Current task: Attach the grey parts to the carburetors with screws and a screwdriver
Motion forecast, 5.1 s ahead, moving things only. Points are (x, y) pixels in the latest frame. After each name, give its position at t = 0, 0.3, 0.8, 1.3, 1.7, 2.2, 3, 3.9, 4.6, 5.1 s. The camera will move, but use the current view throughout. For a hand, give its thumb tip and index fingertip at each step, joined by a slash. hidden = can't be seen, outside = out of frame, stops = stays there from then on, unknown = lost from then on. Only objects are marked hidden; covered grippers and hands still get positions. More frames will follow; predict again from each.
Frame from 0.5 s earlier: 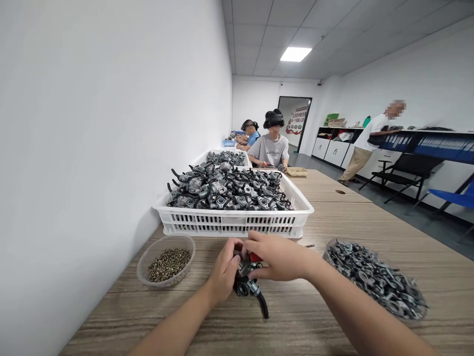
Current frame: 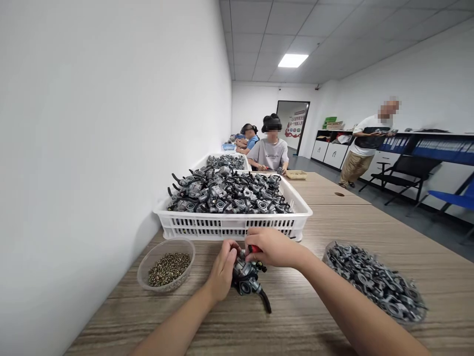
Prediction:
red-handled screwdriver: (256, 249) (270, 238) (340, 201) (372, 207) (349, 234) (300, 294) (291, 282) (307, 280) stops
metal carburetor with black hose: (246, 275) (260, 265) (323, 230) (368, 217) stops
metal carburetor with black hose: hidden hidden hidden hidden hidden hidden hidden (217, 186) (247, 160) (277, 185)
left hand: (233, 247)/(239, 252) (241, 252)/(243, 255) (243, 256)/(244, 258) (248, 262)/(247, 263) (248, 262)/(247, 265) (240, 256)/(244, 257) (212, 205)/(223, 180) (208, 211)/(214, 190) (208, 202)/(204, 182) (209, 205)/(209, 184)
right hand: (247, 262)/(251, 256) (264, 247)/(269, 245) (324, 208)/(333, 213) (367, 207)/(368, 203) (372, 200)/(376, 199) (298, 303)/(287, 277) (288, 285)/(286, 287) (218, 196)/(207, 181) (245, 170)/(243, 157) (277, 194)/(273, 183)

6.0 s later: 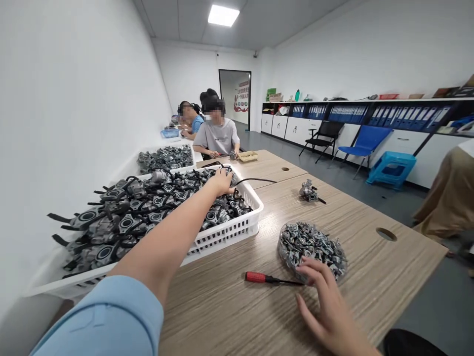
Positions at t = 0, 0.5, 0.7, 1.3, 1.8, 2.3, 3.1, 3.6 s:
metal carburetor with black hose: hidden hidden hidden (80, 257) (124, 214) (248, 201) (243, 202) (243, 198)
left hand: (236, 192)/(232, 178) (233, 192)/(235, 182) (187, 186)/(177, 170) (106, 255)/(104, 228) (141, 221)/(133, 202) (248, 212)/(247, 196) (241, 215)/(241, 198) (244, 206)/(244, 191)
right hand: (300, 293)/(294, 271) (291, 296)/(287, 276) (291, 299)/(286, 283) unknown

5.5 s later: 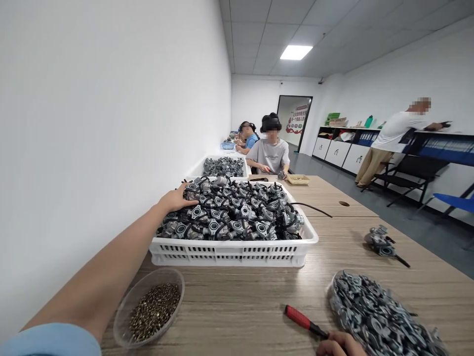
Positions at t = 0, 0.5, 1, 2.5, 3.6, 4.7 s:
metal carburetor with black hose: (191, 194) (192, 194) (274, 216) (299, 225) (296, 219) (294, 223)
left hand: (200, 202)/(188, 184) (202, 200)/(193, 184) (271, 231)/(274, 203) (297, 237)/(306, 220) (299, 231)/(292, 217) (299, 233)/(289, 222)

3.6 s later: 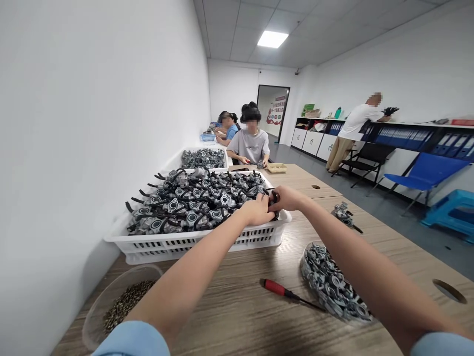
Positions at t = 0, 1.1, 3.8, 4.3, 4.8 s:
metal carburetor with black hose: hidden hidden (188, 198) (230, 322) (224, 284)
left hand: (275, 214)/(269, 202) (274, 215)/(266, 207) (187, 214)/(184, 185) (228, 353)/(227, 294) (227, 307)/(220, 269)
right hand: (269, 211)/(275, 205) (268, 209)/(272, 207) (257, 304)/(251, 290) unknown

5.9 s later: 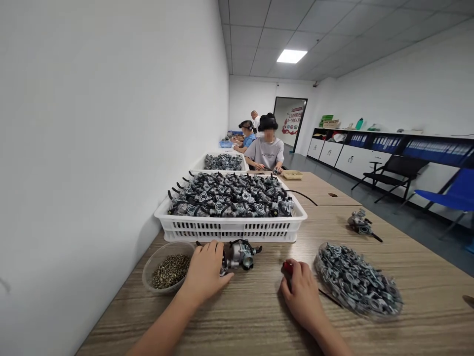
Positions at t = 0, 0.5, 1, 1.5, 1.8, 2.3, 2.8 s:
metal carburetor with black hose: (223, 259) (233, 277) (257, 305) (253, 305) (248, 305) (245, 293) (245, 292)
left hand: (230, 271)/(225, 251) (240, 277)/(235, 266) (262, 307)/(259, 288) (255, 305)/(257, 292) (250, 326)/(251, 294) (243, 314)/(248, 280) (244, 310)/(246, 277)
right hand: (287, 277)/(287, 263) (285, 275)/(282, 268) (270, 276)/(265, 259) (271, 261)/(267, 255) (273, 255)/(273, 255) (269, 254)/(272, 257) (268, 261)/(270, 264)

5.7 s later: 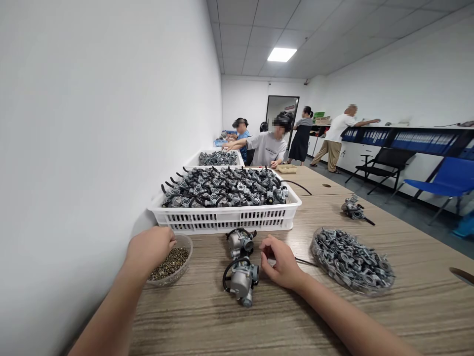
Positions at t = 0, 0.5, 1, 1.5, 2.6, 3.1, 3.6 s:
right hand: (263, 256)/(261, 251) (263, 256)/(260, 252) (262, 256)/(260, 252) (255, 259)/(253, 254) (260, 265)/(259, 265) (259, 261)/(260, 261) (259, 255)/(260, 261)

